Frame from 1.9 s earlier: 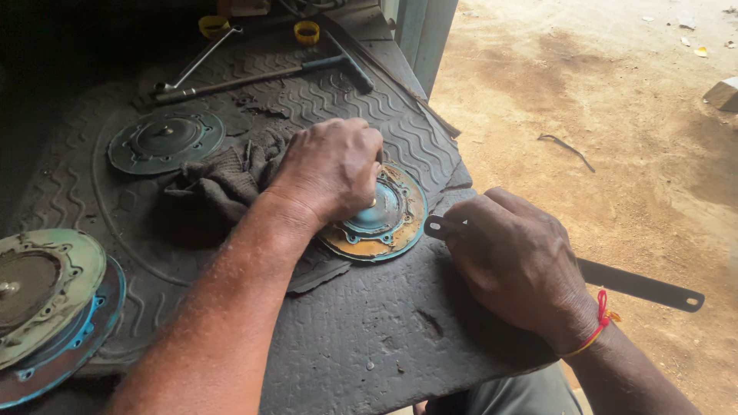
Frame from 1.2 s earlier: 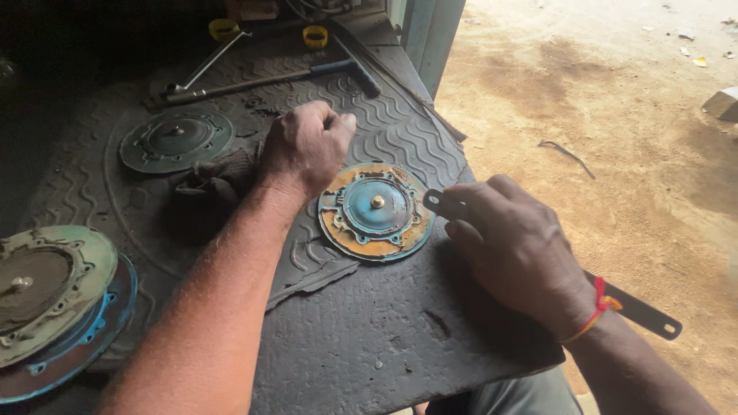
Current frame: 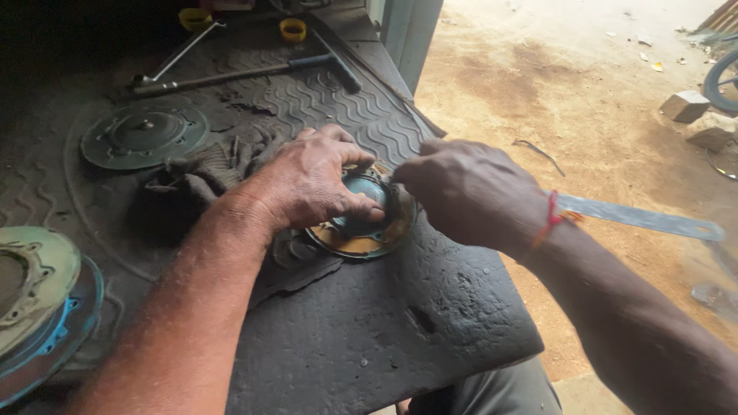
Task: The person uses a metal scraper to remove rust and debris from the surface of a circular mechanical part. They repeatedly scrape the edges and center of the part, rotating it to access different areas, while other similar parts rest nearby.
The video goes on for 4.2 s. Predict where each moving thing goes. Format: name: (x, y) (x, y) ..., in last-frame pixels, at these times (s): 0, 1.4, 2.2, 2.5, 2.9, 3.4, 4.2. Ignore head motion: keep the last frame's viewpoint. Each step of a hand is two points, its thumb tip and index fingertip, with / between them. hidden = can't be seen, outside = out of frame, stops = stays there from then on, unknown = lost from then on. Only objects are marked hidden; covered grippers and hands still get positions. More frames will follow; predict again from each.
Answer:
flat metal scraper blade: (582, 207) (567, 189) (587, 216) (574, 249) (635, 250) (595, 265) (589, 265)
rusty blue and orange metal disc: (362, 211) (360, 216) (357, 216) (357, 213) (360, 236) (360, 234) (356, 240)
left hand: (380, 228)/(371, 156) (378, 228)/(368, 158) (375, 230)/(368, 159) (372, 229)/(372, 162) (415, 190)/(417, 158) (386, 225)/(375, 172) (389, 251)/(379, 182)
right hand: (424, 185)/(402, 191) (417, 181)/(395, 185) (419, 198)/(402, 204) (434, 221)/(415, 207) (450, 173)/(431, 169) (437, 228)/(425, 204) (432, 214)/(418, 213)

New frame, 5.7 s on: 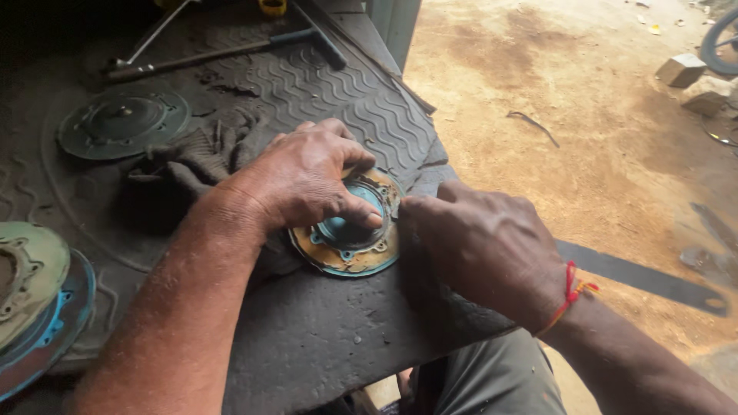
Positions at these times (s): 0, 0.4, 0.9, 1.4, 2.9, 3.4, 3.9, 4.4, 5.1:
flat metal scraper blade: (582, 258) (576, 253) (570, 245) (570, 242) (556, 213) (544, 206) (555, 209) (543, 192) (534, 184)
rusty blue and orange metal disc: (349, 221) (346, 229) (349, 228) (350, 224) (359, 221) (357, 222) (361, 222) (366, 225) (361, 221)
left hand: (381, 228)/(369, 157) (376, 234)/(370, 167) (383, 236)/(373, 164) (382, 230)/(372, 161) (379, 231)/(340, 177) (380, 233)/(349, 171) (383, 230)/(356, 174) (378, 235)/(350, 188) (375, 231)/(351, 179)
right hand: (418, 224)/(402, 217) (417, 221)/(413, 220) (435, 234)/(411, 218) (424, 231)/(405, 215) (410, 211)/(397, 190) (413, 206)/(401, 188) (400, 196)/(383, 180) (419, 208)/(403, 194) (410, 203)/(396, 192)

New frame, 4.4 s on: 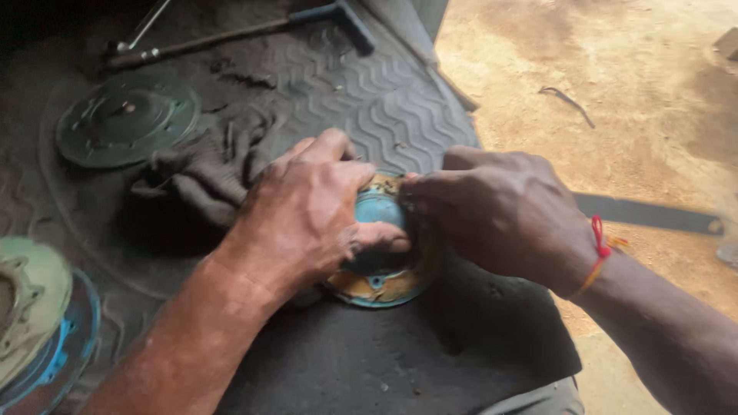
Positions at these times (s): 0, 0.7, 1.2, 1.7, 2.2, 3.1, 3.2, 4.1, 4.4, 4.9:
flat metal scraper blade: (588, 206) (578, 197) (584, 198) (580, 192) (574, 185) (625, 283) (625, 283) (634, 292) (629, 261) (591, 228)
left hand: (392, 248)/(361, 191) (388, 245)/(362, 181) (404, 246)/(373, 178) (394, 242)/(357, 190) (402, 245)/(376, 176) (416, 214)/(355, 171) (412, 199)/(359, 172) (363, 175)/(349, 175) (363, 178)/(352, 168) (346, 183)/(342, 174)
right hand: (439, 217)/(420, 199) (429, 212)/(412, 198) (414, 204)/(392, 186) (421, 201)/(398, 184) (416, 197)/(399, 181) (475, 230)/(460, 193) (475, 232)/(458, 191) (474, 228)/(458, 193) (464, 226)/(440, 195) (422, 213)/(398, 190)

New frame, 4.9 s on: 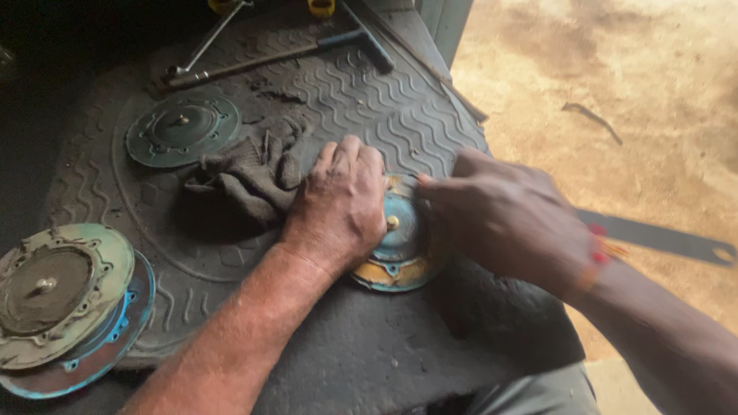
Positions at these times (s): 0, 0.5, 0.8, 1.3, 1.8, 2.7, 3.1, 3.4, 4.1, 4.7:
flat metal scraper blade: (594, 222) (591, 218) (578, 206) (579, 195) (619, 211) (596, 242) (571, 199) (575, 185) (572, 181) (580, 227)
left hand: (370, 185)/(367, 176) (382, 177)/(372, 171) (376, 174)/(373, 170) (375, 166)/(364, 160) (372, 164)/(362, 159) (357, 167)/(353, 161) (377, 239)/(358, 165) (369, 239)/(361, 163) (368, 241)/(363, 171) (365, 218)/(369, 168)
right hand: (437, 211)/(416, 190) (431, 216)/(403, 193) (429, 203)/(407, 192) (425, 195)/(403, 186) (440, 197)/(416, 191) (450, 211)/(426, 185) (414, 195)/(393, 186) (407, 193)/(384, 186) (419, 195)/(385, 192) (443, 211)/(425, 190)

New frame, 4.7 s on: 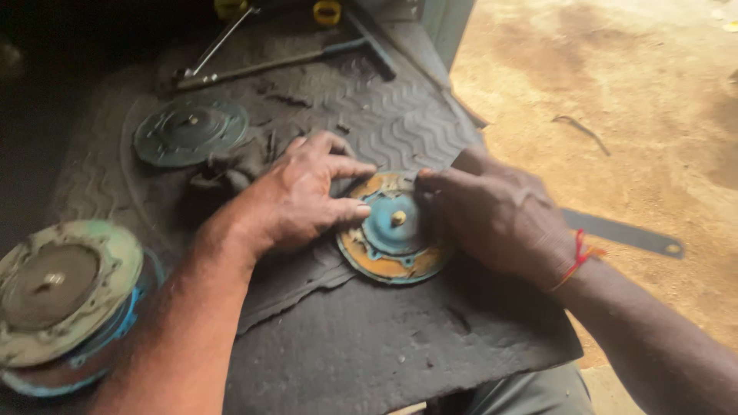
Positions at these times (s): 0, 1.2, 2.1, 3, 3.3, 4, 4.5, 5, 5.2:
flat metal scraper blade: (579, 222) (636, 261) (634, 242) (606, 224) (601, 223) (615, 218) (588, 208) (597, 206) (606, 219)
rusty blue and orange metal disc: (397, 226) (407, 236) stops
left hand: (370, 215)/(373, 166) (413, 276)/(396, 168) (417, 278)/(399, 170) (419, 284)/(402, 167) (418, 287)/(400, 170) (417, 292)/(392, 160) (423, 285)/(380, 182) (417, 281)/(379, 183) (425, 281)/(385, 167)
right hand: (446, 208)/(429, 187) (480, 228)/(460, 206) (462, 207)/(436, 195) (458, 211)/(430, 199) (444, 209)/(419, 195) (442, 212)/(429, 202) (434, 201)/(421, 198) (436, 200)/(423, 198) (428, 204)/(409, 197)

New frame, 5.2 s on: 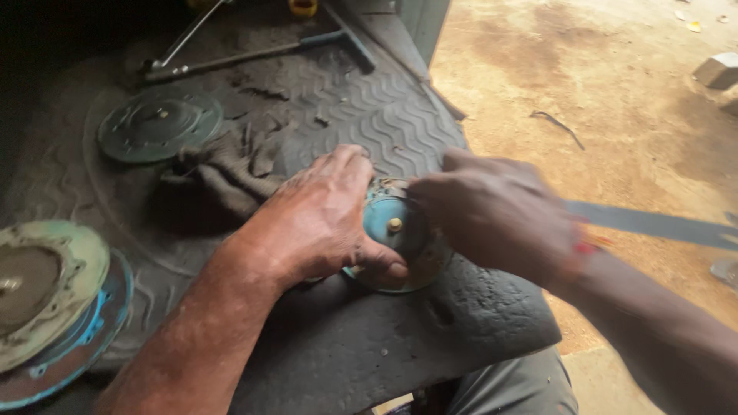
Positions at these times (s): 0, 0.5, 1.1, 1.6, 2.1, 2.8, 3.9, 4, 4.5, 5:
flat metal scraper blade: (588, 213) (558, 197) (618, 236) (620, 227) (568, 205) (635, 250) (605, 236) (614, 247) (643, 279) (659, 294)
left hand: (411, 279)/(369, 163) (416, 281)/(376, 179) (404, 275)/(364, 163) (412, 275)/(371, 160) (403, 276)/(364, 185) (408, 275)/(371, 162) (402, 274)/(365, 166) (396, 271)/(361, 169) (396, 271)/(354, 169) (402, 274)/(385, 145)
right hand: (413, 201)/(393, 193) (417, 192)/(401, 184) (444, 212)/(431, 208) (438, 206)/(421, 198) (419, 193)/(409, 185) (457, 224)/(436, 204) (455, 214)/(437, 202) (456, 221)/(438, 207) (467, 243)/(447, 223) (468, 250)/(442, 227)

